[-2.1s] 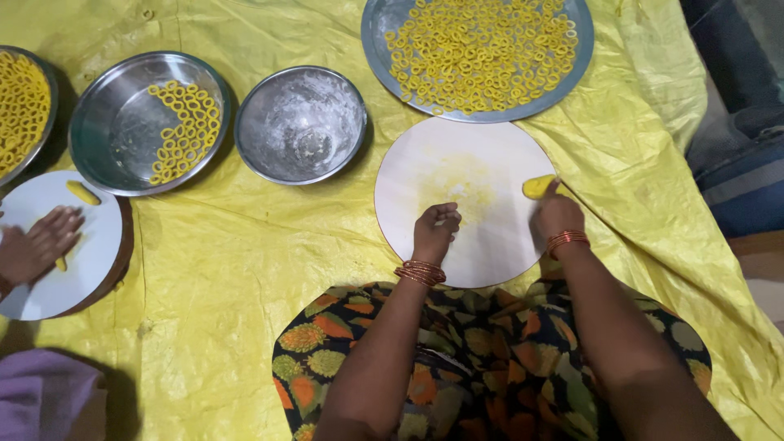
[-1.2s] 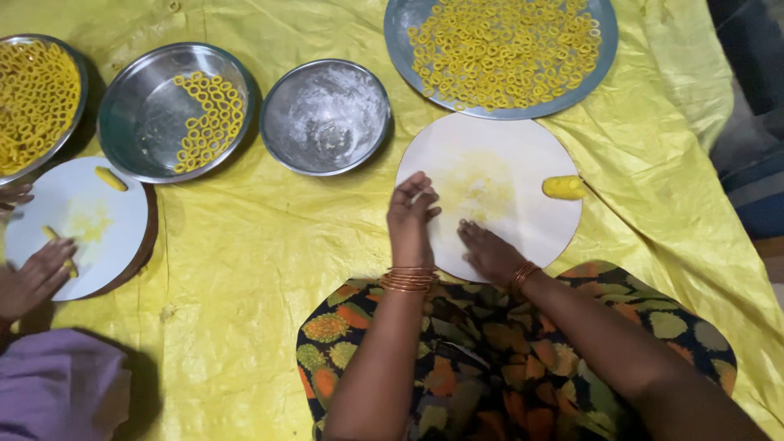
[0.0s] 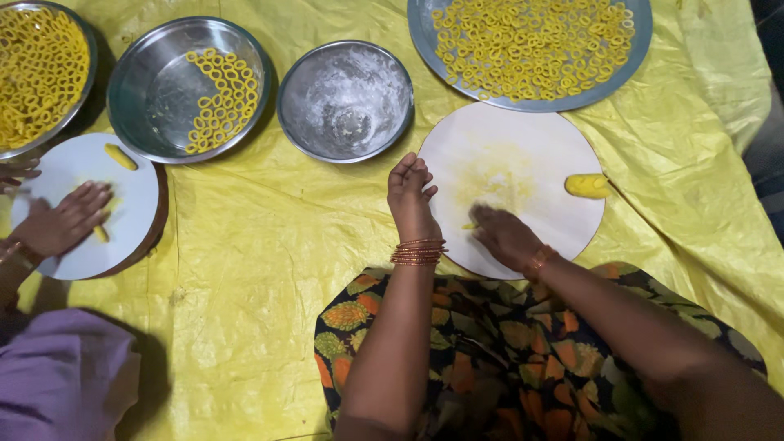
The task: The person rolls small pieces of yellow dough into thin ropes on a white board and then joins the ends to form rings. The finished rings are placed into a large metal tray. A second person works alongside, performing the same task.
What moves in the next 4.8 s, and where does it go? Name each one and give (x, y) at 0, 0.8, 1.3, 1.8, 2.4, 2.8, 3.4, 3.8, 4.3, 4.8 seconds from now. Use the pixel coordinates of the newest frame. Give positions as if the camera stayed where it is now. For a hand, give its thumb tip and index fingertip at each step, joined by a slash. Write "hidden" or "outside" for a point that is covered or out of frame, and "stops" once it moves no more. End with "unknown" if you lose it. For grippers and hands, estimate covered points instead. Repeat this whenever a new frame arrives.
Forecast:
small yellow dough piece: (472, 225) hidden hidden (487, 244) (488, 247) (489, 249) (488, 249) (487, 248) (490, 246) (492, 243)
left hand: (421, 165)/(413, 156) (430, 167)/(423, 155) (437, 171)/(429, 157) (436, 166)/(430, 157) (435, 171)/(428, 158) (439, 167)/(433, 157) (436, 170)/(430, 158) stops
right hand: (472, 235)/(474, 208) (454, 210)/(476, 168) (458, 242)/(473, 199) (470, 301)/(473, 256) (446, 223)/(461, 181) (471, 306)/(475, 259) (452, 228)/(469, 188) (480, 302)/(489, 253) (461, 230)/(474, 187) (489, 306)/(498, 258)

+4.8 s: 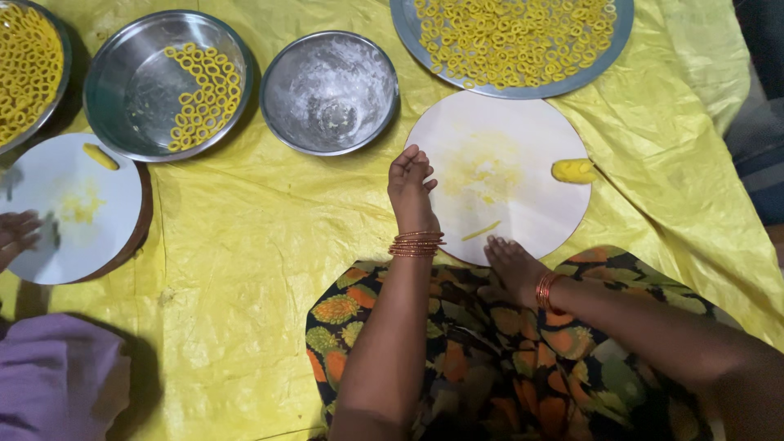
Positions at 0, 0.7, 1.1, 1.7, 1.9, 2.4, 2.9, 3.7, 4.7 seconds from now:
small yellow dough piece: (480, 230) (478, 232) (477, 233) (466, 222) (463, 219) (465, 234) (462, 230) hidden (478, 221)
left hand: (422, 162)/(416, 149) (424, 160)/(418, 150) (429, 168)/(424, 156) (419, 168)/(411, 154) (420, 167)/(413, 154) (426, 164)/(419, 153) (433, 165)/(425, 155) (476, 214)/(478, 207) (472, 205)/(481, 207)
right hand: (480, 293)/(487, 245) (437, 226)/(447, 182) (465, 297)/(467, 251) (461, 222)/(472, 180) (474, 257)/(475, 211) (462, 279)/(468, 232) (469, 268)/(466, 224) (481, 243)/(484, 241) (539, 199)/(540, 197)

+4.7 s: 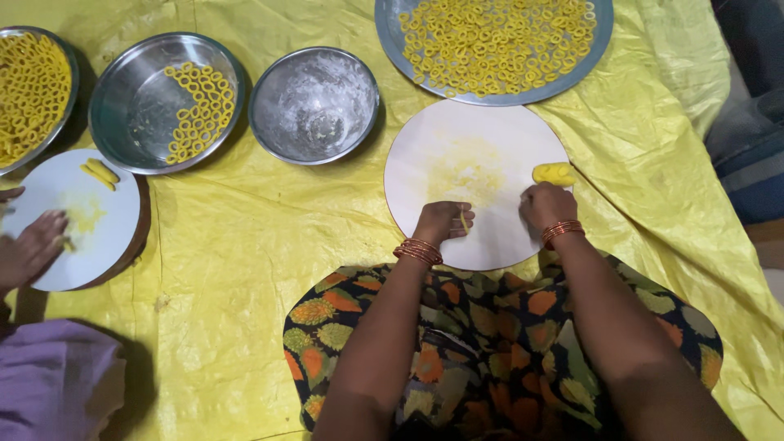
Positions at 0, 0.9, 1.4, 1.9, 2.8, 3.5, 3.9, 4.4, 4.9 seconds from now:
small yellow dough piece: (464, 222) (469, 208) (469, 199) (478, 186) (475, 199) stops
left hand: (458, 206)/(468, 208) (463, 196)/(463, 197) (458, 191)/(454, 188) (463, 191)/(458, 189) (465, 194)/(468, 192) (465, 204)/(469, 203) stops
right hand: (525, 199)/(526, 198) (538, 180)/(537, 175) (481, 204)/(478, 198) (499, 186)/(496, 180) (483, 196)/(499, 168) (475, 202)/(485, 175) (482, 202)/(480, 190) stops

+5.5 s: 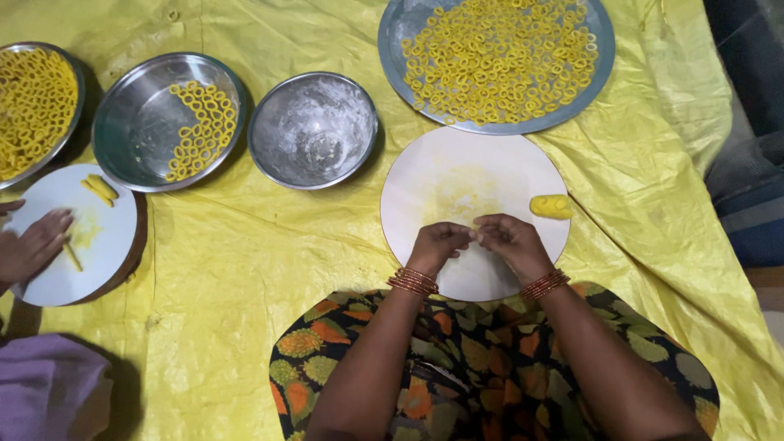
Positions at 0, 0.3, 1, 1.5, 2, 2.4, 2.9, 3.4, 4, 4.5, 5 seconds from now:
small yellow dough piece: hidden hidden (532, 237) (532, 237) (529, 231) (532, 229) (486, 247) (473, 244) (475, 241) (469, 243) (468, 251)
left hand: (469, 235)/(469, 235) (472, 234)/(469, 235) (468, 239)/(466, 226) (530, 329)/(529, 323) outside/(489, 402) (507, 439)/(505, 394) (491, 339)/(488, 331) (512, 353)/(504, 350) (517, 355)/(501, 351) (524, 355)/(501, 349) (537, 353)/(518, 347)
right hand: (480, 237)/(476, 223) (482, 235)/(477, 229) (495, 161)/(498, 139) (523, 213)/(522, 197) (527, 242)/(532, 231) (533, 236)/(537, 228) (498, 249)/(496, 241) (494, 258)/(477, 238) (491, 246)/(482, 241) (472, 245)/(474, 242) (469, 252)/(471, 246)

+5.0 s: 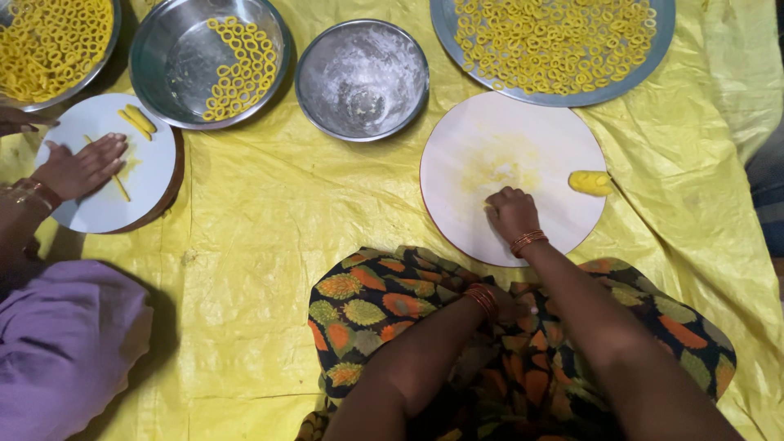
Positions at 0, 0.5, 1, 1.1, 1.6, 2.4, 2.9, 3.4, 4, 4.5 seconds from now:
small yellow dough piece: (488, 207) (482, 206) (484, 212) (485, 214) (487, 220) (474, 218) (469, 216) (478, 225) (470, 210) (483, 225)
left hand: (538, 312)/(517, 306) (542, 315)/(523, 305) (545, 316)/(538, 303) (542, 317)/(537, 303) (545, 316)/(550, 292) (541, 316)/(538, 296) (542, 317)/(532, 300) (539, 315)/(525, 292) (538, 316)/(510, 317) (540, 315)/(524, 292)
right hand: (488, 208)/(489, 203) (485, 211)/(489, 185) (462, 232)/(478, 195) (456, 213)/(474, 175) (479, 270)/(482, 231) (476, 258)/(483, 214) (464, 244)/(474, 203) (485, 272)/(483, 230) (469, 228)/(475, 187) (500, 277)/(488, 238)

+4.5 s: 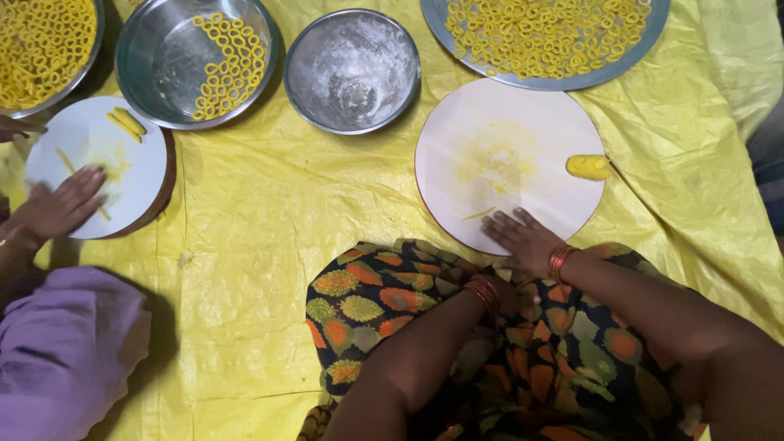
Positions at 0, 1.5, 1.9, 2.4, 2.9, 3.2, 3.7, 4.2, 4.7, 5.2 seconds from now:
left hand: (540, 302)/(524, 281) (538, 300)/(533, 284) (536, 301)/(530, 289) (535, 300)/(530, 282) (519, 280)/(502, 270) (493, 230)/(489, 228) (468, 206)/(465, 197) (474, 207)/(466, 198) (475, 205)/(474, 203) (479, 212)/(480, 210)
right hand: (498, 266)/(484, 227) (480, 269)/(468, 235) (478, 245)/(477, 204) (493, 267)/(480, 232) (493, 223)/(492, 219) (501, 217)/(501, 213) (498, 222)/(494, 213) (498, 211)/(496, 202) (493, 212)/(489, 206) (493, 216)/(493, 194)

